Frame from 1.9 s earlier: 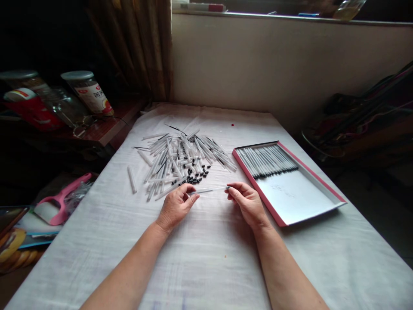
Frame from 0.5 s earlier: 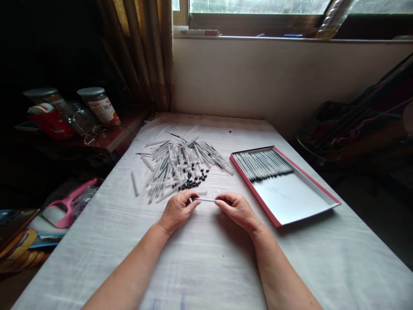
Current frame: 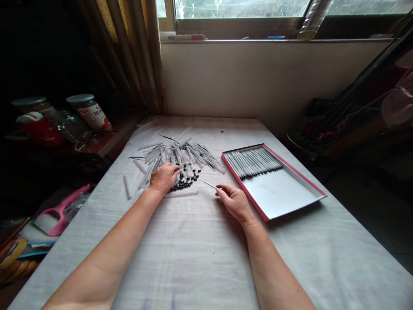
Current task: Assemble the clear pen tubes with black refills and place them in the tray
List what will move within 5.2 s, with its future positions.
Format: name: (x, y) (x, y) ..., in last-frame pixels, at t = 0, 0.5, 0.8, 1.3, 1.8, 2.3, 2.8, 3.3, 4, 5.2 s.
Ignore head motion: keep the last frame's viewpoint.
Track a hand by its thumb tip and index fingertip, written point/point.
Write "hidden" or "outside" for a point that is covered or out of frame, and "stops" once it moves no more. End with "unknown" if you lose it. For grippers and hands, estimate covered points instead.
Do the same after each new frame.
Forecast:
clear pen with black refill: (214, 187) (214, 184) (217, 184) (208, 190) (203, 193) (202, 197) (203, 190) (252, 158) (256, 155) hidden
clear pen cap: hidden (182, 163) (186, 166) (181, 183) (189, 189) (192, 194) hidden hidden hidden hidden
left hand: (178, 172)/(179, 171) (182, 168)/(182, 168) (189, 168)/(189, 164) (183, 183)/(181, 182) (191, 190)/(190, 188) (196, 194)/(193, 194) (193, 189)/(190, 184) (191, 188)/(190, 186) (190, 187)/(189, 186) (183, 185)/(182, 179)
right hand: (217, 190)/(215, 188) (218, 190)/(216, 185) (220, 186)/(216, 185) (213, 193)/(209, 193) (209, 197)/(205, 196) (208, 200)/(203, 199) (213, 194)/(208, 193) (252, 161)/(252, 160) (255, 155)/(253, 154) (214, 170)/(214, 173)

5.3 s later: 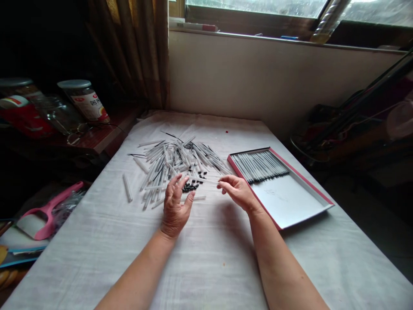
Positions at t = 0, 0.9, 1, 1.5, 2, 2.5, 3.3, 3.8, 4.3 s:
clear pen tube: (205, 181) (197, 181) (198, 183) (197, 184) (196, 181) (197, 178) (209, 189) (211, 192) (214, 195)
black pen refill: hidden (218, 163) (223, 167) (229, 170) (206, 173) hidden hidden hidden hidden
small black pen plug: hidden hidden hidden hidden hidden (208, 172) (225, 187) (226, 189) (229, 196)
left hand: (192, 191)/(189, 179) (188, 190)/(189, 186) (188, 190)/(189, 186) (187, 190)/(188, 187) (189, 190)/(189, 184) (186, 188)/(187, 184) (195, 196)/(198, 191) (197, 198)/(202, 191) (199, 200)/(205, 195)
right hand: (219, 182)/(219, 184) (221, 170)/(219, 170) (229, 167)/(228, 168) (253, 153)/(253, 158) (217, 165)/(212, 165) (209, 173)/(206, 173) (226, 187)/(225, 184) (227, 192)/(224, 188) (231, 189)/(230, 206)

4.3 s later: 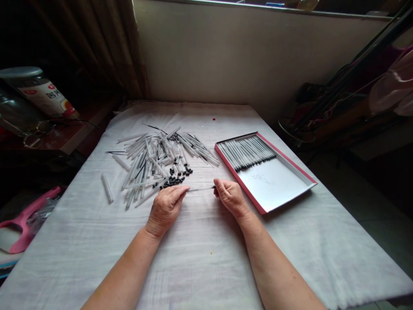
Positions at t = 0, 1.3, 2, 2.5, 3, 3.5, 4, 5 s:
clear pen tube: (198, 188) (197, 187) (197, 188) (195, 189) (195, 188) (198, 190) (213, 180) (214, 180)
left hand: (183, 194)/(189, 188) (182, 194)/(188, 187) (183, 192)/(183, 194) (183, 192)/(182, 193) (184, 194)/(183, 191) (182, 194)/(183, 192) (172, 184)/(173, 183) (168, 163)/(165, 160)
right hand: (215, 179)/(216, 197) (212, 187)/(212, 185) (214, 185)/(213, 183) (214, 184)/(214, 183) (213, 186)/(212, 182) (212, 188)/(213, 188) (226, 175)/(224, 175) (228, 175)/(224, 175)

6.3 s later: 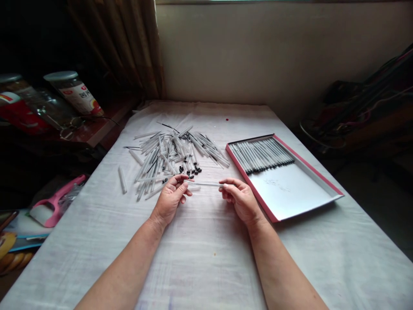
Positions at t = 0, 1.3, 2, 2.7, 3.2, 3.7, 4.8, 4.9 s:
clear pen tube: (206, 184) (228, 163) (262, 155) hidden hidden hidden hidden hidden
right hand: (223, 185)/(220, 184) (238, 169)/(234, 166) (258, 157)/(258, 155) (250, 162)/(250, 153) (252, 156)/(253, 150) (244, 158)/(245, 148) (242, 153)/(244, 145) (240, 149)/(240, 143)

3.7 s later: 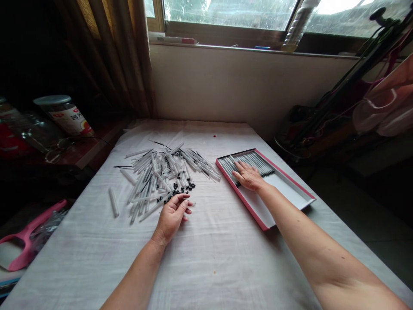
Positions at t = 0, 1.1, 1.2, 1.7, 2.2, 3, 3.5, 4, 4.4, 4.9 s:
clear pen tube: hidden hidden hidden (208, 167) (195, 200) (180, 203) (179, 203) (182, 206) (184, 207) (180, 203)
black pen refill: hidden hidden hidden hidden hidden (210, 178) (217, 189) (211, 195) (192, 202) hidden
left hand: (191, 201)/(189, 197) (191, 201)/(189, 198) (190, 200)/(189, 197) (190, 200)/(189, 197) (189, 205)/(189, 194) (175, 212)/(176, 205) (171, 213)/(176, 203) (173, 215)/(179, 206) (174, 217)/(176, 211) (171, 211)/(173, 208)
right hand: (233, 172)/(234, 163) (231, 168)/(233, 160) (229, 164)/(229, 158) (211, 168)/(212, 171) (209, 192)/(207, 196) (217, 182)/(218, 182) (240, 181)/(240, 184) (232, 182)/(234, 184) (199, 198)/(198, 198) (196, 187)/(195, 187)

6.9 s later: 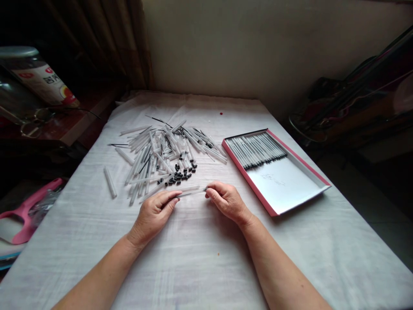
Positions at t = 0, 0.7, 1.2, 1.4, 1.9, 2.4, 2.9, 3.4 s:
clear pen tube: (191, 193) (191, 193) (189, 193) (188, 191) (189, 192) (188, 192) (188, 195) (213, 175)
left hand: (176, 200)/(182, 194) (177, 200)/(181, 195) (175, 196)/(173, 206) (176, 197)/(175, 191) (176, 197)/(175, 197) (177, 199)/(178, 201) (178, 200)/(179, 197) (180, 171)/(180, 169)
right hand: (207, 191)/(206, 196) (207, 192)/(206, 189) (209, 190)/(208, 186) (208, 189)/(207, 187) (208, 189)/(206, 187) (207, 188)/(206, 188) (201, 196)/(198, 194) (223, 177)/(220, 175)

